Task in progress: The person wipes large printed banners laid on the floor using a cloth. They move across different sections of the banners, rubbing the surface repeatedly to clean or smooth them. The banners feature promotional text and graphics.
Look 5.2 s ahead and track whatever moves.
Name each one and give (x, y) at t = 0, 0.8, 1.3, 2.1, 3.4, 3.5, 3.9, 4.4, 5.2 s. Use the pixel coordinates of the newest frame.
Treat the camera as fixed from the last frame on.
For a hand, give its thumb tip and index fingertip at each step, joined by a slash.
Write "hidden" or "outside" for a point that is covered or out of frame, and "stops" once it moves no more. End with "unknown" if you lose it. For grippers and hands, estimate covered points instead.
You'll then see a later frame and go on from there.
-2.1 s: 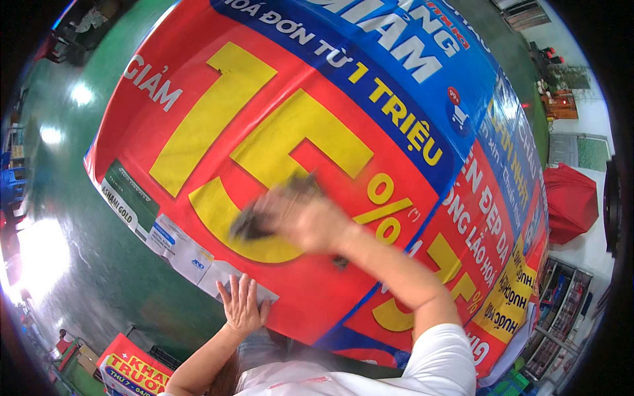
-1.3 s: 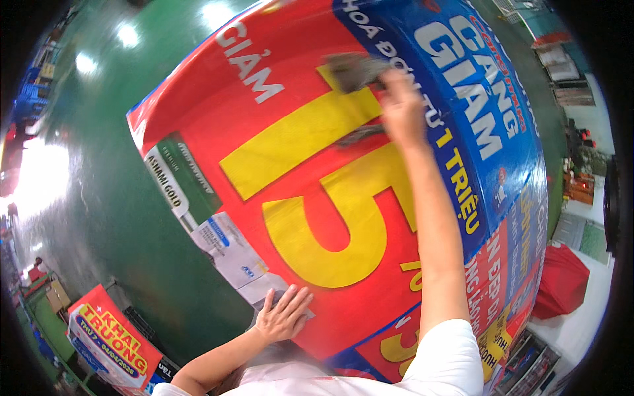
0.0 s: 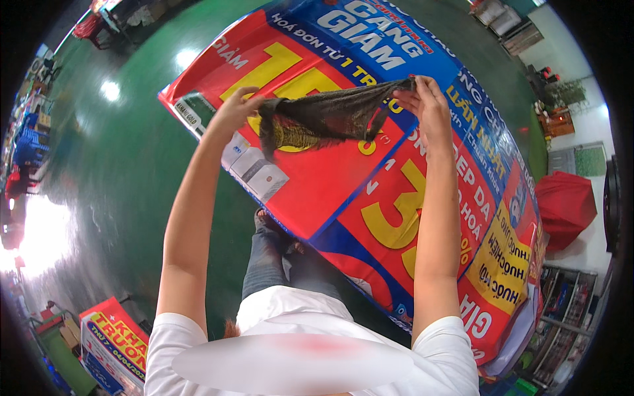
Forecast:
dark grey cloth: (327, 116) (358, 149) (298, 166) (366, 103) (251, 166) (229, 132) (233, 145) (216, 134) (184, 95)
left hand: (266, 99)/(259, 88) (332, 117)/(338, 110) (221, 132)/(223, 114) (212, 128)/(215, 112) (220, 120)/(226, 110) (218, 109)/(226, 103) (181, 123)/(181, 109) (255, 212)/(265, 191) (255, 193)/(260, 177)
right hand: (418, 77)/(407, 78) (447, 146)/(442, 148) (293, 175)/(288, 161) (349, 98)/(357, 84) (237, 177)/(224, 169) (205, 143)/(195, 135) (224, 167)/(213, 158) (210, 152)/(196, 146) (174, 110)/(168, 101)

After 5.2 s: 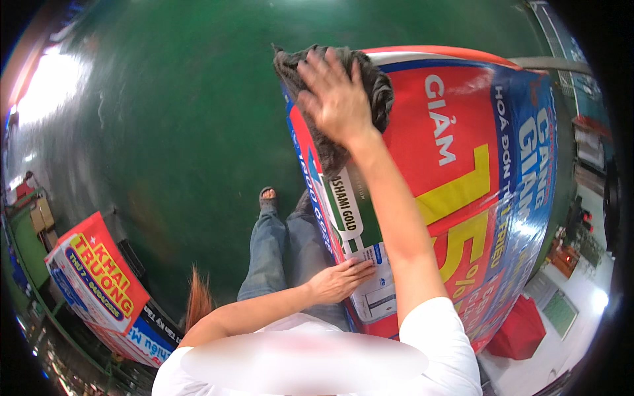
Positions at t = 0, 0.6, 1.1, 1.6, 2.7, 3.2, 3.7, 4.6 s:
dark grey cloth: (335, 91) (467, 88) (507, 118) (518, 93) (467, 197) (409, 232) (379, 195) (393, 331)
left hand: (353, 287)/(365, 272) (340, 252)/(364, 241) (334, 217)/(360, 208) (331, 135)/(354, 114) (339, 111)/(365, 90) (354, 104)/(377, 85) (363, 97)/(392, 86) unknown
right hand: (301, 105)/(297, 77) (435, 88)/(442, 80) (490, 110)/(497, 104) (513, 90)/(517, 87) (464, 212)/(468, 201) (411, 247)/(412, 232) (374, 214)/(388, 194) (387, 314)/(393, 323)

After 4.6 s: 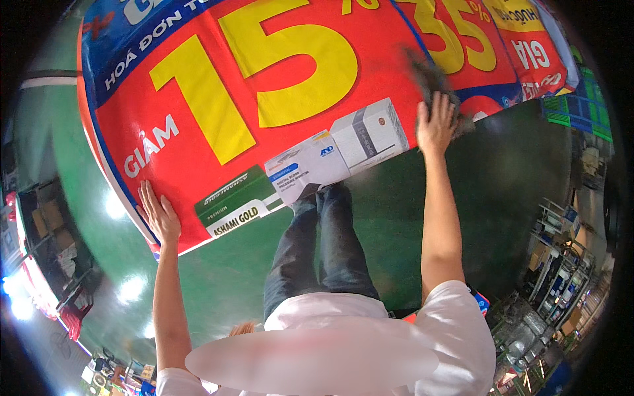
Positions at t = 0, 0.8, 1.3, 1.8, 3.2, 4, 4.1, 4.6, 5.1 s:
dark grey cloth: (436, 94) (459, 262) (390, 323) (370, 345) (479, 337) (471, 357) (468, 366) (460, 355) (439, 370)
right hand: (408, 105)/(426, 92) (464, 262)/(460, 255) (412, 332)/(408, 322) (372, 356)/(376, 347) (476, 344)/(480, 339) (469, 365)/(468, 364) (467, 373)/(465, 372) (458, 357)/(455, 360) (444, 365)/(439, 368)

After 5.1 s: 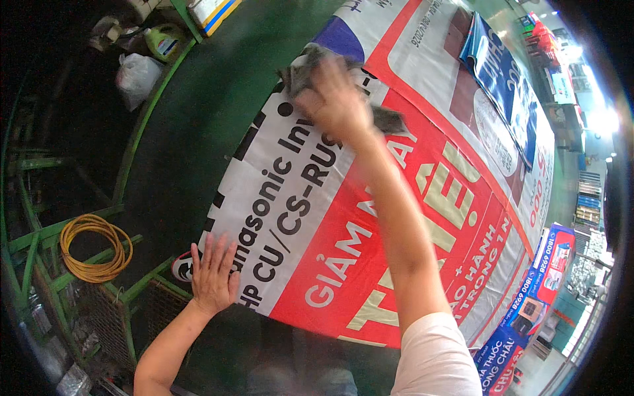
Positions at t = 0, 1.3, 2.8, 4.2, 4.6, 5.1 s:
dark grey cloth: (322, 81) (395, 145) (291, 295) (226, 210) (273, 128) (300, 64)
left hand: (234, 273)/(228, 243) (225, 269)/(220, 238) (212, 249)/(209, 218) (242, 275)/(236, 250) (248, 279)/(246, 255) (254, 283)/(245, 258)
right hand: (299, 116)/(310, 86) (379, 167)/(385, 156) (299, 294)/(312, 274) (225, 195)/(231, 189) (267, 153)/(265, 142) (283, 95)/(288, 74)

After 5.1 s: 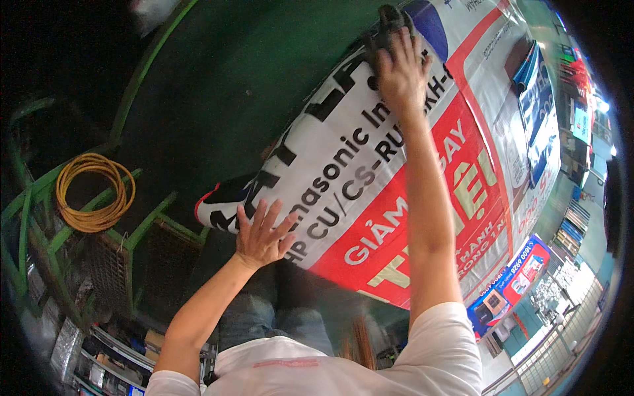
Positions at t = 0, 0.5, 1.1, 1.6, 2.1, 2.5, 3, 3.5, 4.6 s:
dark grey cloth: (390, 38) (282, 170) (262, 190) (354, 254) (383, 130) (353, 250) (326, 246) (463, 312) (496, 238)
left hand: (291, 235)/(294, 213) (347, 124)/(356, 91) (340, 111)/(349, 93) (339, 120)/(350, 94) (335, 111)/(349, 88) (338, 129)/(350, 94) (324, 113)/(342, 90) (380, 142)/(386, 120) (485, 182)/(498, 173)
right hand: (365, 60)/(372, 40) (243, 188)/(248, 167) (277, 212)/(270, 192) (376, 296)/(374, 282) (339, 162)/(347, 141) (327, 276)/(316, 268) (322, 274)/(309, 262) (475, 318)/(477, 310) (480, 245)/(486, 237)

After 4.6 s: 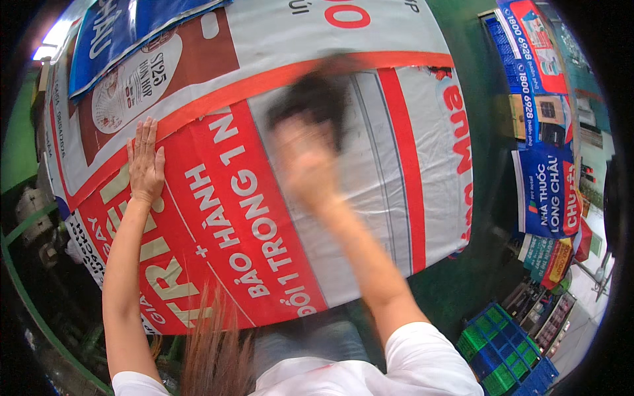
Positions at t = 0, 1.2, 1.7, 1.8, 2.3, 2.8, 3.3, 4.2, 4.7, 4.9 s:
dark grey cloth: (315, 104) (301, 145) (306, 60) (371, 42) (424, 243) (215, 203) (380, 181) (297, 274) (461, 215) (423, 245)
right hand: (288, 160)/(285, 136) (284, 217)/(279, 189) (299, 71)/(302, 43) (363, 48)/(375, 29) (413, 229)/(431, 225) (250, 219)/(237, 200) (339, 218)/(350, 198) (281, 300)/(290, 287) (455, 216)/(467, 212) (383, 260)/(396, 247)

